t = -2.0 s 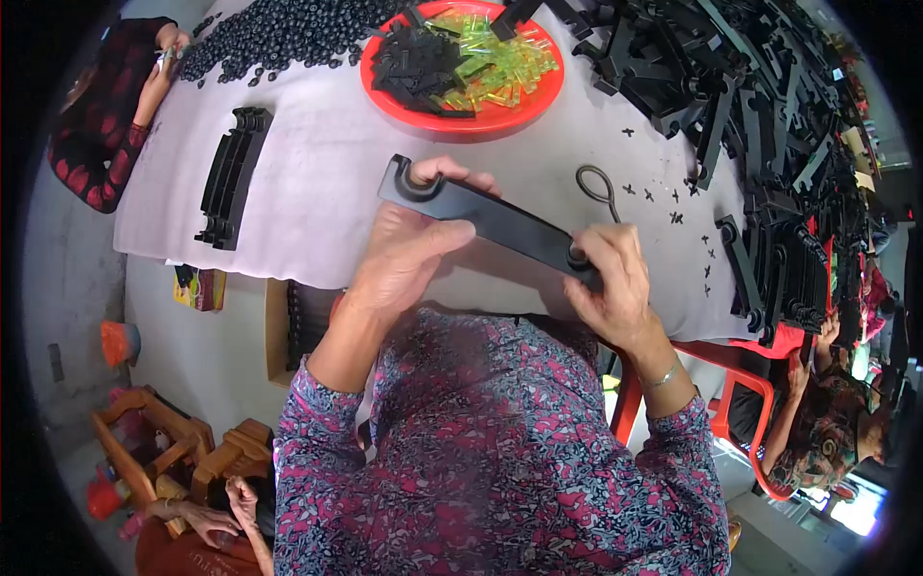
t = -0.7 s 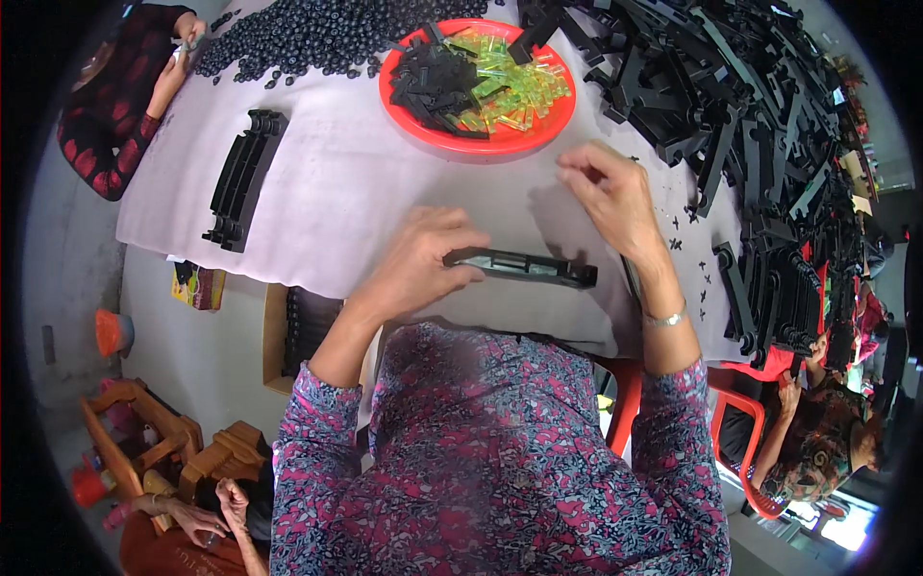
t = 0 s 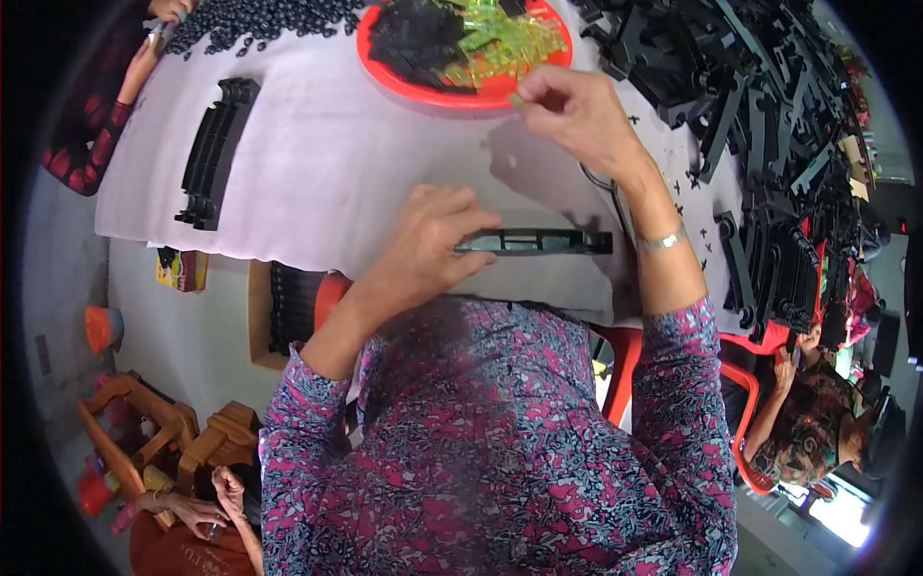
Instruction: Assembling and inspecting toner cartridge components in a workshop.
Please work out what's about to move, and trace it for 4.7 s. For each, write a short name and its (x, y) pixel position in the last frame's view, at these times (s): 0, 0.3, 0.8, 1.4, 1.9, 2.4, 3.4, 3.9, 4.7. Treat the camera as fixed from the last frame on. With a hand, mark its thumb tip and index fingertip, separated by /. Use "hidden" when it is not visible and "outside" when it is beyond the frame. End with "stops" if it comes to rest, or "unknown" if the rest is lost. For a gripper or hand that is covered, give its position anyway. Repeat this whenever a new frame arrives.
long black plastic housing: (516, 242) (516, 243) (510, 241) (510, 242) (515, 240) (518, 238) (533, 248) (537, 240) (529, 245)
small translucent green vial: (516, 99) (550, 223) (524, 236) (518, 237) hidden hidden (534, 247) (539, 238) (529, 244)
left hand: (487, 260)/(489, 223) (490, 266)/(499, 226) (498, 262)/(507, 221) (496, 261)/(507, 222) (516, 241)/(523, 223) (518, 241)/(521, 226) (518, 249)/(539, 229) (525, 243)/(545, 221) (523, 249)/(545, 222)
right hand: (524, 111)/(526, 106) (564, 231)/(561, 215) (546, 243)/(538, 227) (534, 240)/(537, 226) (534, 240)/(537, 229) (535, 242)/(539, 227) (699, 564)/outside (567, 269)/(566, 254) (551, 241)/(550, 230)

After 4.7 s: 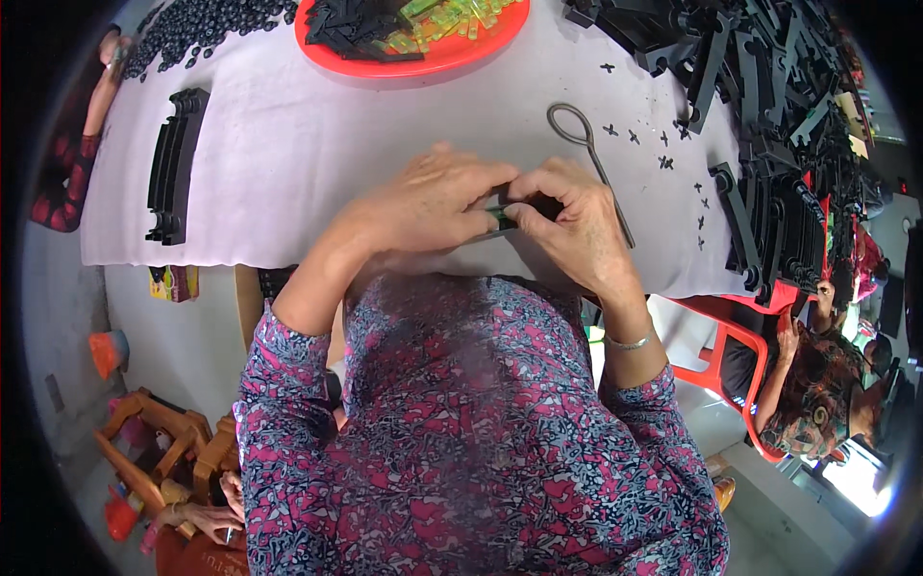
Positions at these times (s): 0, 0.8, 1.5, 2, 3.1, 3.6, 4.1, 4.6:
long black plastic housing: (499, 215) (488, 220) (481, 227) (473, 223) (477, 217) (475, 220) (476, 218) (486, 216)
small translucent green vial: (499, 213) (489, 219) (479, 224) (468, 216) (466, 217) (466, 218) (466, 218) (481, 212)
left hand: (493, 220)/(515, 187) (479, 231)/(497, 199) (467, 224)/(500, 178) (438, 214)/(463, 180) (442, 214)/(459, 200) (435, 218)/(454, 201) (452, 245)/(454, 207) (461, 233)/(459, 197)
right hand: (522, 207)/(520, 195) (500, 219)/(500, 204) (504, 218)/(504, 204) (514, 212)/(511, 201) (584, 161)/(592, 151) (575, 163)/(580, 157) (579, 162)/(585, 155) (601, 154)/(598, 134)

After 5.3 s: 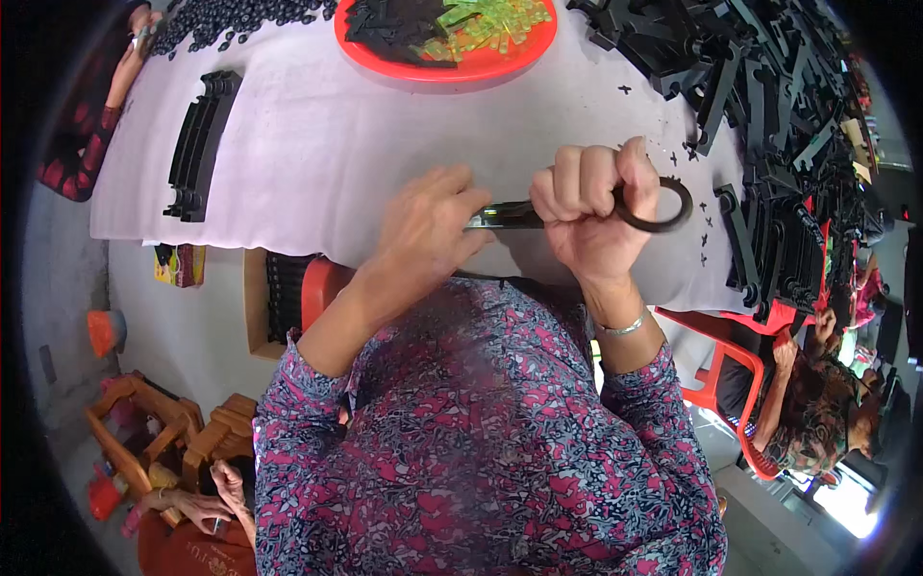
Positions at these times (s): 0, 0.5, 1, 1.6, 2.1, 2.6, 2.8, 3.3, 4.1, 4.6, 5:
metal rod with loop handle: (598, 204) (594, 209) (605, 219) (577, 214) (621, 192) (613, 169) (610, 163) (593, 158) stops
small flat black plastic strip: hidden hidden hidden hidden hidden hidden hidden hidden (446, 75) (474, 167) (494, 181)
left hand: (486, 236)/(483, 203) (489, 237)/(486, 203) (489, 236)/(484, 202) (488, 236)/(483, 204) (489, 237)/(485, 201) (486, 237)/(484, 204) (489, 243)/(482, 201) (486, 246)/(483, 204) (487, 240)/(487, 203) (454, 169)/(453, 141) (482, 194)/(485, 172)
right hand: (646, 134)/(606, 214) (649, 144)/(610, 217) (650, 149)/(620, 216) (615, 150)/(595, 222) (680, 122)/(638, 189) (601, 123)/(597, 135) (608, 127)/(611, 120) (502, 64)/(500, 59) (464, 78)/(462, 68) (482, 162)/(479, 163) (509, 174)/(514, 178)

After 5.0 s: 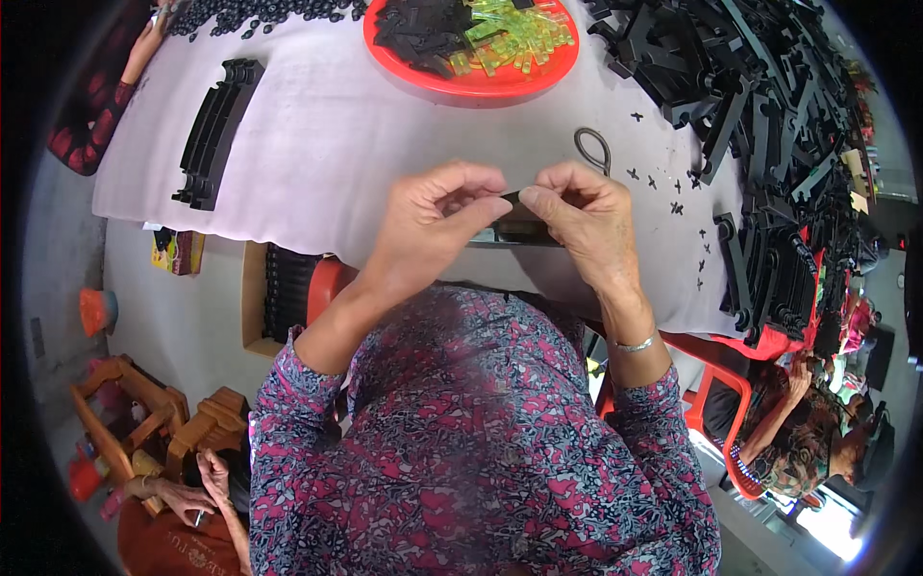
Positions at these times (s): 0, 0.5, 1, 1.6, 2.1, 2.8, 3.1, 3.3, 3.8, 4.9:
small flat black plastic strip: (512, 197) (551, 227) (521, 231) (520, 231) (525, 230) (528, 225) (529, 224) (527, 224) (526, 227) (514, 228)
left hand: (500, 209)/(504, 187) (489, 249)/(489, 213) (499, 255)/(496, 224) (498, 260)/(500, 226) (478, 262)/(502, 242) stops
right hand: (526, 192)/(530, 195) (560, 222)/(563, 233) (539, 226)/(547, 240) (542, 226)/(553, 236) (544, 223)/(552, 231) (516, 266)/(545, 219) (528, 264)/(558, 219) (533, 257)/(550, 223) (535, 252)/(541, 230) (523, 256)/(520, 242)

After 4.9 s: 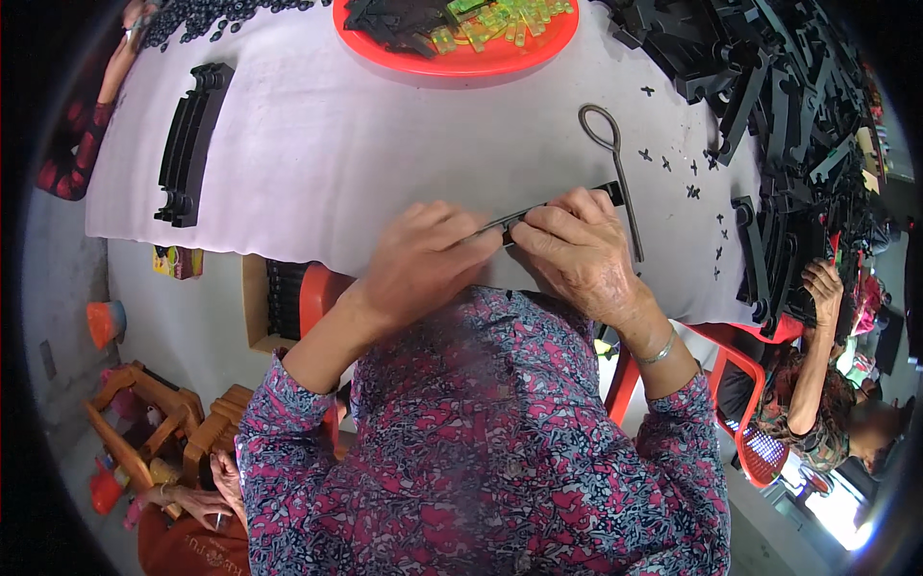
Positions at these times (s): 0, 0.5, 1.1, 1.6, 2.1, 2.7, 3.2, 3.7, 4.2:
long black plastic housing: (513, 225) (514, 226) (514, 226) (530, 216) (533, 219) (533, 215) stops
metal rod with loop handle: (620, 170) (620, 170) (620, 170) (610, 160) (673, 160) (658, 185) (636, 185) (617, 184) (627, 184)
small flat black plastic strip: (515, 220) (514, 222) (522, 217) (544, 209) (545, 211) hidden hidden hidden hidden
left hand: (473, 258)/(498, 236) (475, 258)/(499, 237) (480, 257)/(496, 234) (513, 244)/(523, 226) (513, 242)/(533, 223) (514, 246)/(531, 218) (514, 249)/(532, 218) (511, 248)/(537, 221) (507, 246)/(535, 222)
right hand: (525, 251)/(521, 237) (529, 249)/(522, 238) (585, 180)/(597, 158) (595, 153)/(607, 143) (667, 146)/(664, 127) (722, 168)/(664, 193) (694, 169)/(640, 198) (657, 140)/(628, 186) (653, 146)/(621, 191)

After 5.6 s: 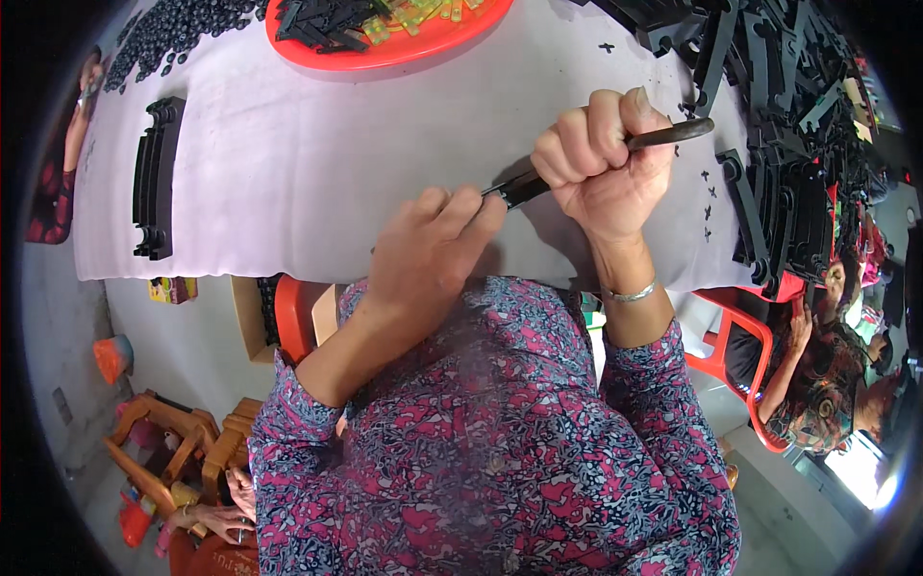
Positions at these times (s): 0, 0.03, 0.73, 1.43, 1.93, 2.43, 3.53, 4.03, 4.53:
metal rod with loop handle: (601, 150) (602, 151) (605, 154) (561, 181) (564, 204) (604, 157) (599, 175) (607, 148) (611, 148)
left hand: (471, 240)/(495, 202) (471, 240)/(494, 202) (470, 237)/(496, 201) (473, 239)/(498, 201) (470, 245)/(494, 208) (462, 238)/(497, 204) (469, 239)/(494, 206) (457, 227)/(483, 204) (464, 227)/(482, 205)
right hand: (646, 91)/(618, 155) (646, 91)/(618, 155) (638, 95)/(617, 164) (551, 142)/(559, 192) (548, 184)/(540, 183) (640, 96)/(616, 164) (616, 110)/(603, 189) (638, 96)/(611, 151) (649, 96)/(614, 153)

